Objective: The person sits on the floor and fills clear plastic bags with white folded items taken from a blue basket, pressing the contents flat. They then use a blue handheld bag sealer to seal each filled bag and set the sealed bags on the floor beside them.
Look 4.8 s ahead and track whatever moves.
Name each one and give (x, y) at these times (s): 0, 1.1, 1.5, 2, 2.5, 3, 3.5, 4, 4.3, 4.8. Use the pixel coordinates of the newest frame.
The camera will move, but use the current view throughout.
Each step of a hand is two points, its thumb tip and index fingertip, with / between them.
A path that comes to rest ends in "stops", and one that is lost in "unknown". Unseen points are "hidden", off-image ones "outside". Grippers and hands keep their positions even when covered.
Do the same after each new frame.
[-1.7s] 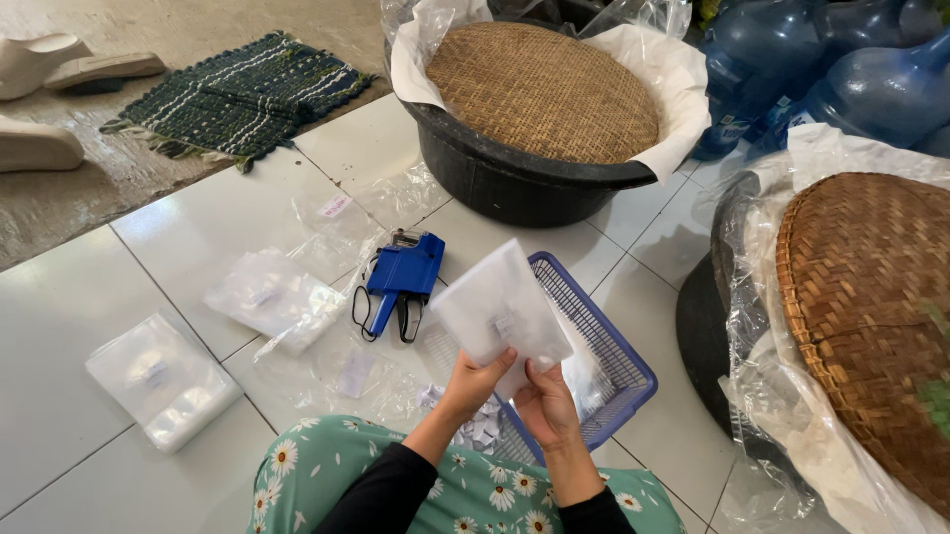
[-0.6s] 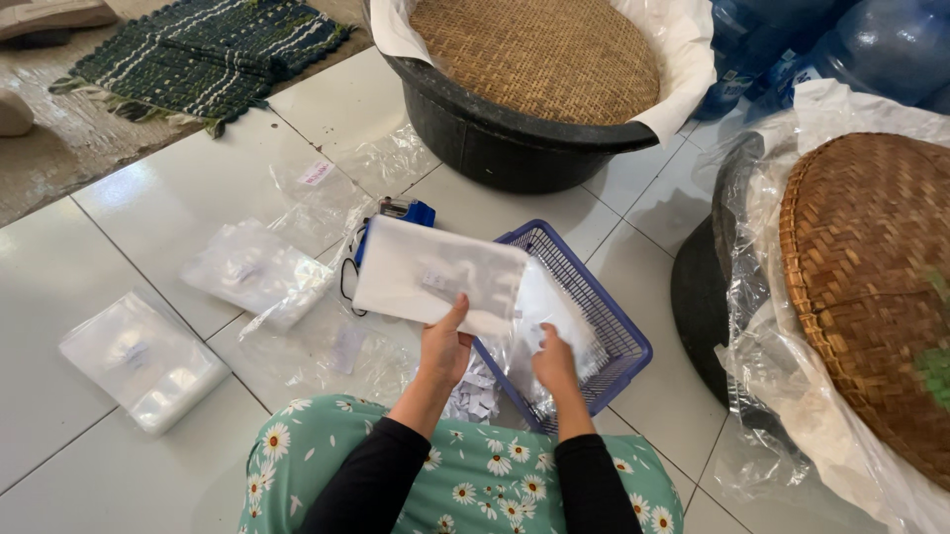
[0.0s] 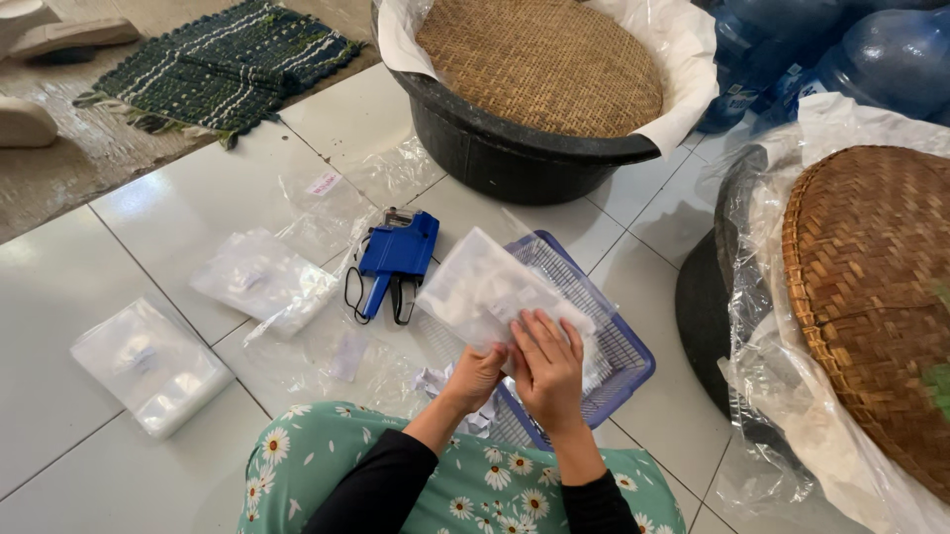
stack of clear plastic bags: (493, 301) (535, 359) (540, 416) (528, 342) (522, 348) (487, 303) (500, 303) (542, 328) (548, 337) (542, 323)
left hand: (504, 339)/(517, 333) (530, 379)/(533, 379) (531, 423)/(507, 409) (525, 363)/(528, 353) (501, 333)/(517, 333) (477, 317)/(487, 312) (504, 331)/(508, 320) (497, 357)/(525, 317) (500, 358)/(529, 323) (509, 345)/(518, 327)
right hand: (518, 347)/(516, 323) (512, 365)/(541, 307) (583, 334)/(588, 328) (543, 352)/(553, 317) (533, 353)/(544, 322) (541, 338)/(519, 327) (542, 343)/(527, 322) (558, 382)/(655, 323) (586, 373)/(649, 323) (604, 346)/(642, 313)

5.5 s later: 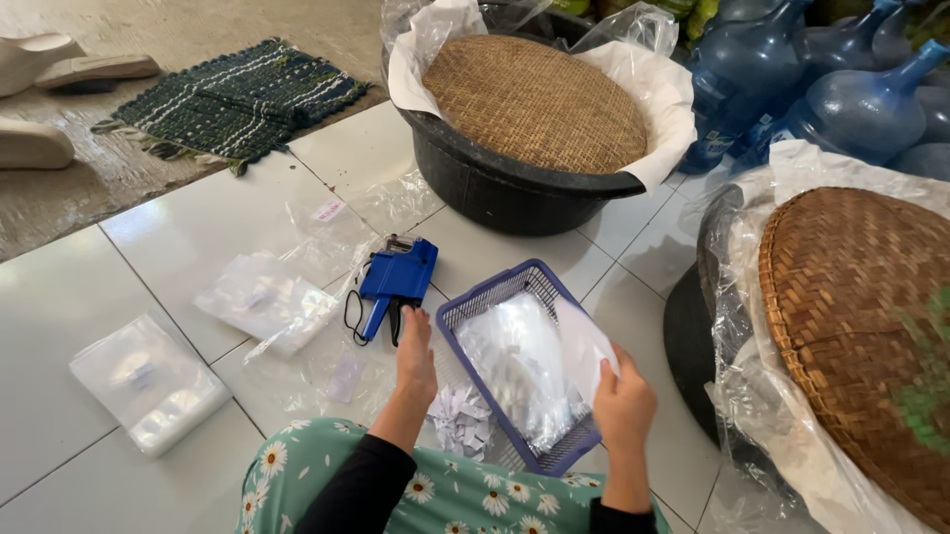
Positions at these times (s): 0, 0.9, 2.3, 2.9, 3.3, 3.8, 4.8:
stack of clear plastic bags: (585, 350) (589, 359) (500, 342) (455, 324) (457, 314) (467, 326) (495, 344)
clear plastic bag: hidden hidden hidden hidden (543, 363) (563, 361) (518, 327)
left hand: (410, 309)/(428, 308) (455, 324)/(508, 337) (512, 375)/(512, 354) (459, 333)/(465, 321) (465, 330)/(461, 317) (476, 337)/(474, 327) (493, 352)/(494, 349)
right hand: (609, 366)/(617, 351) (591, 353)/(591, 342) (551, 363)/(603, 325) (559, 354)/(586, 336) (523, 392)/(578, 361) (607, 359)/(608, 352) (567, 350)/(569, 333)

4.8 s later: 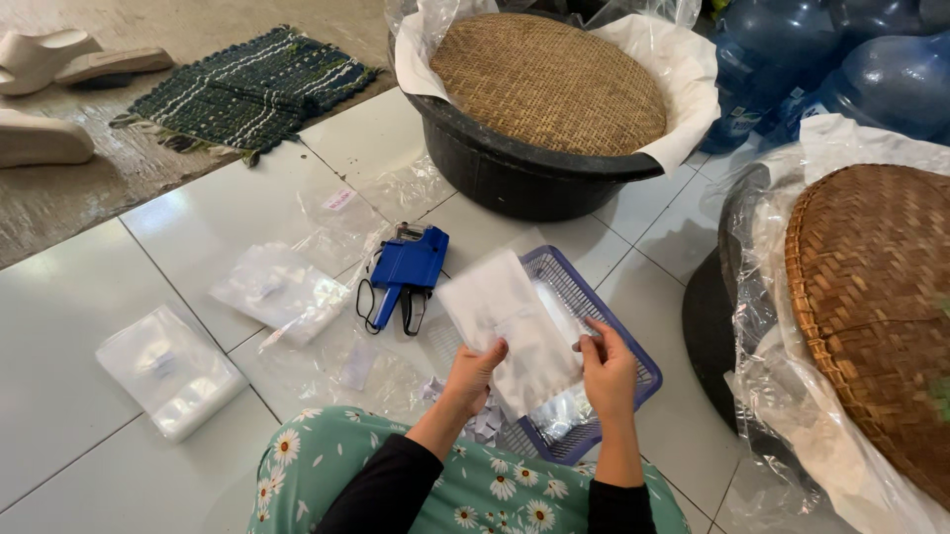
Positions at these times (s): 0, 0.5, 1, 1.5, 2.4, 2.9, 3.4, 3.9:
stack of clear plastic bags: (508, 332) (494, 323) (498, 328) (466, 313) (463, 314) (493, 334) (501, 339) (457, 315)
clear plastic bag: hidden hidden hidden (555, 354) (563, 367) (597, 372) hidden hidden
left hand: (505, 340)/(507, 337) (498, 338)/(499, 330) (508, 347)/(507, 332) (476, 327)/(471, 313) (473, 328)/(468, 314) (499, 347)/(497, 335) (509, 353)/(508, 342) (467, 324)/(458, 311)
right hand: (581, 338)/(584, 320) (551, 339)/(565, 328) (561, 338)/(569, 341) (551, 379)/(606, 345) (617, 392)/(631, 374) (654, 348)/(655, 335) (563, 342)/(569, 334) (521, 385)/(581, 351)

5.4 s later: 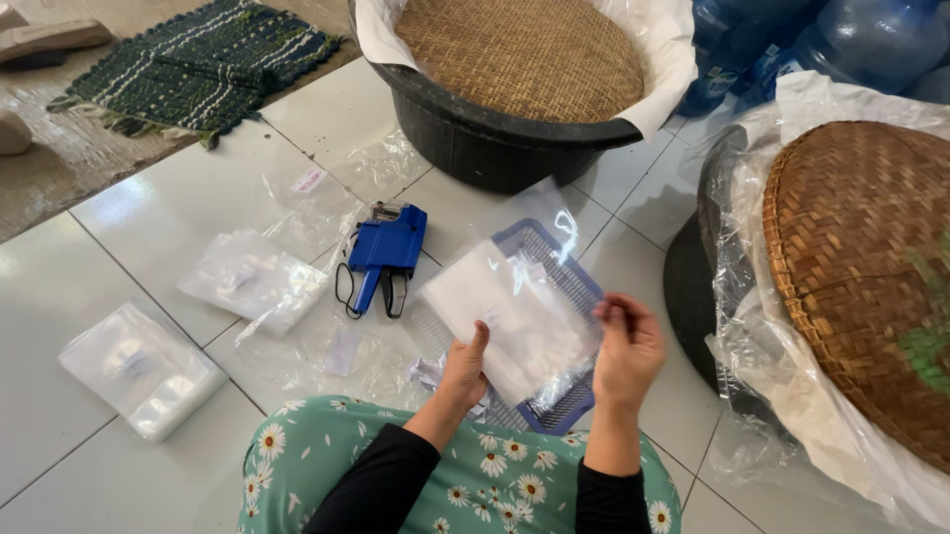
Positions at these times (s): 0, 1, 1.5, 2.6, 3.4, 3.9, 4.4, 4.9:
stack of clear plastic bags: (497, 319) (480, 300) (430, 276) (521, 319) (483, 390) (496, 508) (516, 528) (482, 445)
clear plastic bag: hidden hidden (537, 324) (583, 287) (499, 377) hidden hidden hidden
left hand: (481, 320)/(496, 322) (492, 327)/(488, 307) (448, 297)/(443, 279) (525, 327)/(526, 316) (495, 403)/(497, 383) outside/(523, 499) outside/(539, 515) (497, 468)/(499, 429)
right hand: (615, 309)/(616, 300) (586, 312)/(560, 289) (516, 321)/(579, 303) (615, 307)/(617, 291) (528, 384)/(554, 378) (534, 470)/(564, 464) (573, 510)/(595, 499) (543, 439)/(557, 422)

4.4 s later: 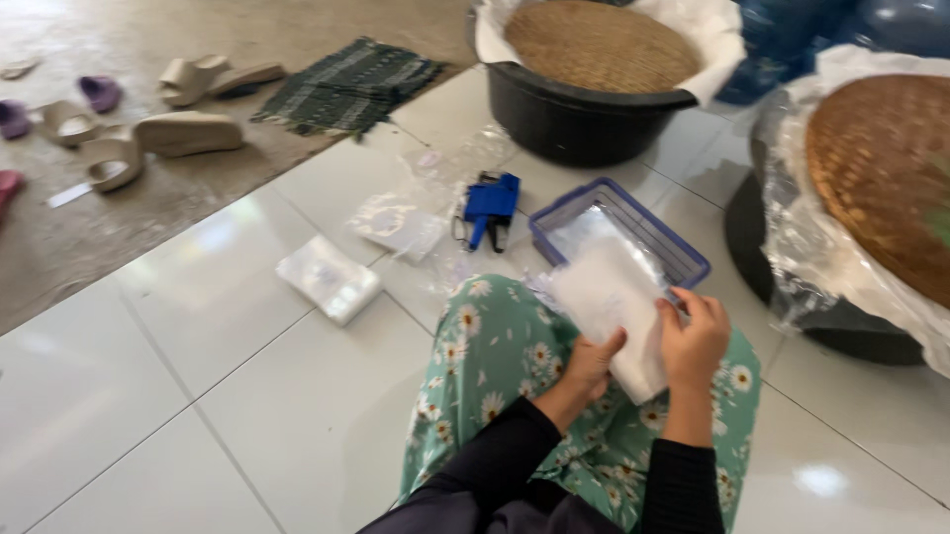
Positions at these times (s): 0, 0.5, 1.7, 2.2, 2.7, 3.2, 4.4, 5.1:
stack of clear plastic bags: (619, 314) (590, 279) (536, 197) (562, 210) (578, 207) (577, 204) (550, 196) (552, 205)
clear plastic bag: hidden hidden (614, 241) (655, 210) (592, 204) hidden hidden hidden
clear plastic bag: hidden hidden hidden hidden hidden hidden (619, 246) (635, 200)
left hand: (633, 318)/(635, 307) (601, 291)/(599, 278) (552, 208)/(539, 203) (574, 218)/(572, 216) (591, 223)/(588, 221) (593, 225)/(587, 217) (566, 209)/(557, 203) (569, 218)/(556, 211)
right hand: (659, 299)/(674, 289) (635, 268)/(644, 256) (627, 247)/(639, 239) (696, 192)/(694, 181) (630, 195)/(639, 199) (624, 201)/(628, 194) (599, 262)/(646, 223) (657, 192)/(659, 188)

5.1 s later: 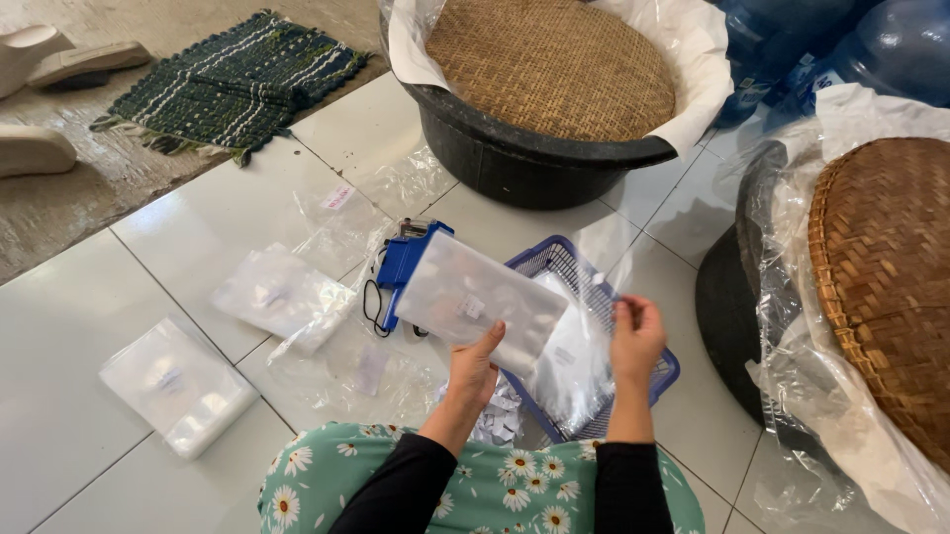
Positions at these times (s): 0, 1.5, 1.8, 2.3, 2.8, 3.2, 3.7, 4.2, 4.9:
stack of clear plastic bags: (479, 303) (500, 310) (475, 298) (470, 299) (492, 309) (528, 328) (542, 338) (534, 332) (497, 304)
clear plastic bag: hidden hidden (565, 355) (566, 347) (651, 310) (595, 328) (585, 315) (549, 326) hidden
left hand: (500, 327)/(485, 307) (517, 337)/(512, 317) (495, 323)/(482, 303) (492, 322)/(481, 305) (509, 333)/(501, 316) (526, 353)/(532, 337) (534, 352)/(545, 343) (521, 351)/(533, 338) (502, 328)/(500, 309)
right hand: (620, 296)/(623, 290) (594, 314)/(596, 292) (571, 309)/(608, 297) (577, 343)/(595, 333) (675, 314)/(673, 306) (638, 322)/(635, 308) (623, 307)/(621, 296) (584, 318)/(596, 301) (604, 307)/(612, 290)

